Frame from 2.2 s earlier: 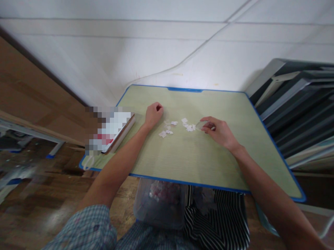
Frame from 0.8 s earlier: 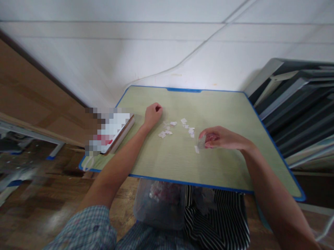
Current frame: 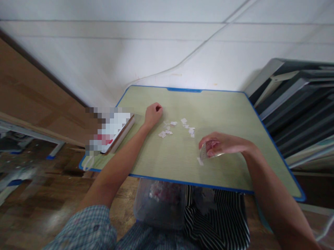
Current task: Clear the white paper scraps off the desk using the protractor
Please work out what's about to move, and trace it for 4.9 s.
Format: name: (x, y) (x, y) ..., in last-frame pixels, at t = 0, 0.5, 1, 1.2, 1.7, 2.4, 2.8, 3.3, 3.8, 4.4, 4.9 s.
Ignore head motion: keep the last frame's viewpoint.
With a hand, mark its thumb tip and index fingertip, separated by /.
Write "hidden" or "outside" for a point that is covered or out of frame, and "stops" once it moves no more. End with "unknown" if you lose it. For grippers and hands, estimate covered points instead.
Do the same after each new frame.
clear plastic protractor: (205, 152) (206, 159) (207, 159) (207, 159) (208, 154) (207, 166) (208, 170) (210, 172) (214, 164) (211, 172) (211, 174)
long white paper scrap: (200, 161) (203, 167) (203, 168) (202, 168) (205, 170) (208, 180) (211, 184) (214, 186) (214, 181) (215, 188) (216, 189)
right hand: (207, 157)/(200, 152) (209, 161)/(200, 157) (209, 162)/(200, 158) (209, 164)/(200, 159) (211, 158)/(202, 153) (210, 171)/(200, 166) (211, 176)/(201, 170) (214, 177)/(204, 172) (219, 170)/(208, 165) (215, 179)/(205, 174) (214, 180)/(204, 176)

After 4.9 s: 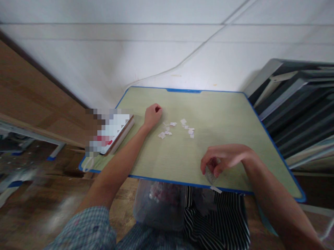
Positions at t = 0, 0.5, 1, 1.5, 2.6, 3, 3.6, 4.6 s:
clear plastic protractor: (211, 175) (211, 177) (211, 178) (205, 161) (201, 133) (201, 137) (204, 143) (208, 150)
small white paper scrap: hidden hidden hidden hidden (192, 136) (193, 142) (198, 149) (203, 158)
right hand: (214, 181)/(204, 176) (215, 184)/(205, 180) (216, 186)/(204, 182) (208, 166)/(198, 162) (201, 137)/(197, 131) (202, 141)/(197, 135) (207, 148)/(201, 143) (211, 155)/(203, 150)

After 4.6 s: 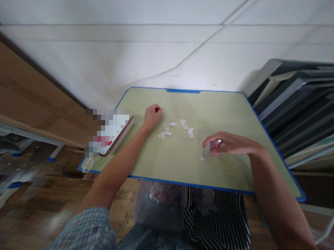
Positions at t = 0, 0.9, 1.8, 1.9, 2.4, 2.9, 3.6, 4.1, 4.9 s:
clear plastic protractor: (207, 150) (207, 153) (208, 169) (208, 170) (207, 172) (207, 174) (208, 174) (211, 178) (199, 159)
small white paper scrap: (202, 158) (204, 162) (208, 180) (209, 181) (210, 185) (210, 186) (210, 185) (215, 191) hidden
right hand: (211, 155)/(203, 150) (209, 157)/(201, 152) (212, 175)/(202, 170) (211, 176)/(202, 171) (211, 178)/(201, 173) (211, 179)/(201, 175) (211, 179)/(201, 176) (215, 184)/(205, 181) (202, 163)/(193, 157)

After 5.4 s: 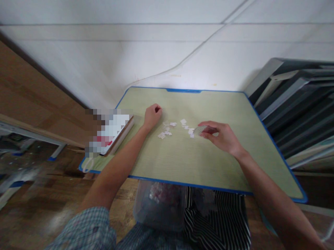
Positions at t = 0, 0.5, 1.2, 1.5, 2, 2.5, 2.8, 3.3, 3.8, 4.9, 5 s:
clear plastic protractor: (200, 130) (200, 132) (199, 134) (200, 137) (201, 141) (203, 146) (203, 146) (201, 137) (201, 137) (204, 147) (204, 147)
rectangular white paper scrap: (192, 135) (192, 135) (192, 137) (193, 142) (195, 148) (197, 154) stops
thin white paper sliver: hidden hidden hidden hidden hidden (194, 142) (194, 142) (194, 142) (196, 143) (201, 157) (200, 157)
right hand: (200, 133)/(197, 127) (202, 135)/(196, 129) (202, 136)/(195, 131) (202, 141)/(196, 135) (204, 145)/(198, 140) (206, 150)/(200, 146) (206, 150)/(199, 145) (203, 140)/(197, 134) (203, 139)/(197, 134) (207, 152)/(200, 147) (207, 152)/(199, 147)

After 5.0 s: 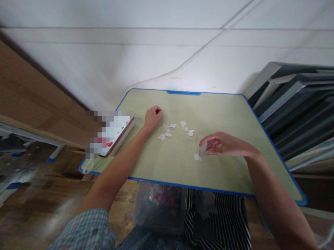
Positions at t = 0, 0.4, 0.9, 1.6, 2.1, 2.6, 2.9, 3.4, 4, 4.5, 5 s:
clear plastic protractor: (204, 149) (202, 149) (203, 149) (206, 160) (208, 169) (208, 173) (208, 175) (209, 177) (211, 180) (208, 161) (205, 154)
rectangular white paper scrap: (197, 157) (197, 157) (198, 159) (203, 172) (207, 182) (209, 188) (210, 190) (211, 191) (211, 195) hidden hidden
right hand: (207, 154)/(199, 149) (205, 153)/(198, 147) (206, 154)/(199, 149) (210, 165)/(202, 162) (212, 175)/(202, 170) (212, 179)/(201, 174) (212, 182)/(202, 176) (213, 182)/(203, 178) (216, 187)/(205, 183) (212, 165)/(203, 160) (208, 156)/(200, 150)

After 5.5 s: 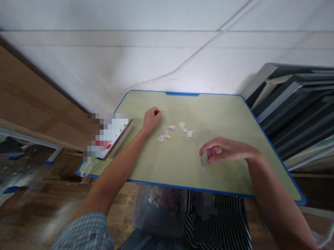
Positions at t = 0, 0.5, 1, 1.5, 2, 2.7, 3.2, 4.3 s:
clear plastic protractor: (205, 159) (207, 171) (208, 177) (210, 181) (197, 145) (199, 129) (200, 129) (203, 134)
thin white paper sliver: (204, 169) (208, 184) (211, 190) (214, 195) hidden hidden hidden hidden
right hand: (208, 163)/(200, 157) (210, 177)/(200, 173) (211, 182)/(201, 178) (213, 186)/(203, 184) (200, 149)/(193, 144) (200, 131)/(198, 125) (202, 132)/(198, 125) (204, 137)/(199, 131)

